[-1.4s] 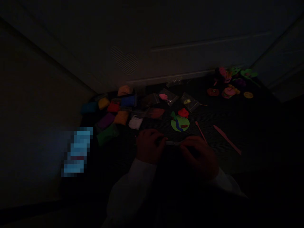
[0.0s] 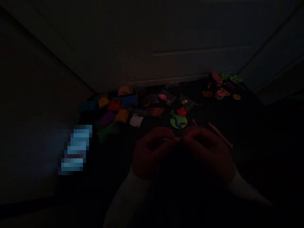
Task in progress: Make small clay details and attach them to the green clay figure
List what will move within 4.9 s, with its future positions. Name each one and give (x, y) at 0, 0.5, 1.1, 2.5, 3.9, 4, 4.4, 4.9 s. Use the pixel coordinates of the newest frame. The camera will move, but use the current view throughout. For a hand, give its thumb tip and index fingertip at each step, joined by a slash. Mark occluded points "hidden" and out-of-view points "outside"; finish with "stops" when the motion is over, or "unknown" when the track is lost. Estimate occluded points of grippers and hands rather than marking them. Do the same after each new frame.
small pink clay piece: (177, 139) (161, 151) (160, 152) (167, 152) (167, 149) (167, 149) (166, 150) (165, 147)
left hand: (173, 141)/(172, 138) (162, 152)/(162, 149) (159, 153)/(158, 150) (164, 155)/(161, 149) (166, 153)/(162, 144) (166, 153)/(162, 144) (167, 153)/(162, 145) (164, 149)/(160, 141)
right hand: (185, 139)/(185, 141) (171, 156)/(172, 155) (168, 153)/(169, 153) (170, 161)/(167, 151) (173, 161)/(172, 153) (173, 161)/(171, 152) (174, 161)/(170, 157) (173, 164)/(170, 158)

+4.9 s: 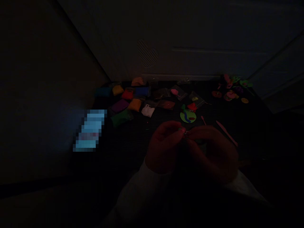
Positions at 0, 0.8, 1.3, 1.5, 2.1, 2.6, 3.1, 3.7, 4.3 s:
small pink clay piece: (183, 130) (185, 130) (185, 129) (185, 129) (162, 128) (173, 134) (182, 141) (183, 141) (184, 146)
left hand: (183, 131)/(179, 125) (184, 131)/(180, 126) (185, 131)/(180, 125) (184, 131)/(179, 125) (164, 129)/(157, 122) (173, 138)/(167, 126) (179, 145)/(177, 133) (181, 146)/(178, 135) (183, 148)/(180, 136)
right hand: (190, 145)/(189, 139) (188, 140)/(188, 136) (188, 139)/(188, 135) (189, 139)/(188, 137) (173, 141)/(172, 139) (182, 141)/(180, 134) (186, 147)/(182, 140) (187, 147)/(185, 142) (188, 151)/(184, 143)

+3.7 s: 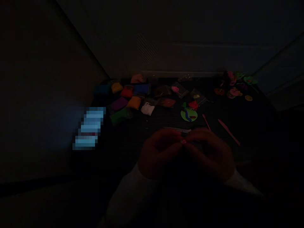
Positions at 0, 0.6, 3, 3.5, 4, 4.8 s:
right hand: (187, 147)/(185, 142) (189, 151)/(184, 143) (185, 115)/(183, 113) (188, 116)/(185, 110) (225, 125)/(223, 121) (214, 129)/(213, 126)

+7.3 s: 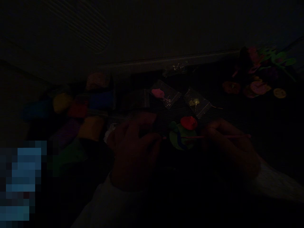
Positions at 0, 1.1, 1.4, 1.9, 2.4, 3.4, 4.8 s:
thin pink sculpting stick: (216, 137) (217, 137) (217, 137) (217, 137) (229, 135) (205, 144) (204, 143)
left hand: (158, 140)/(158, 137) (164, 140)/(165, 136) (164, 139)/(165, 136) (166, 141)/(166, 137) (167, 144)/(165, 137) (169, 138)/(169, 134) (171, 140)/(172, 134)
right hand: (208, 130)/(207, 139) (208, 130)/(206, 140) (208, 131)/(206, 140) (208, 132)/(207, 140) (226, 128)/(211, 135) (199, 145)/(199, 145) (199, 146)/(197, 144)

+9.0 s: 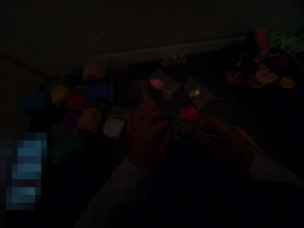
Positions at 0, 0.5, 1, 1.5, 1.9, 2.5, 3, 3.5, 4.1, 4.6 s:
right hand: (196, 135)/(195, 133) (201, 134)/(201, 134) (198, 139)/(195, 135) (198, 138)/(194, 134) (197, 137)/(193, 134) (198, 139)/(194, 134) (197, 138)/(194, 135) (197, 139)/(193, 135) (198, 138)/(195, 135) (199, 141)/(192, 137)

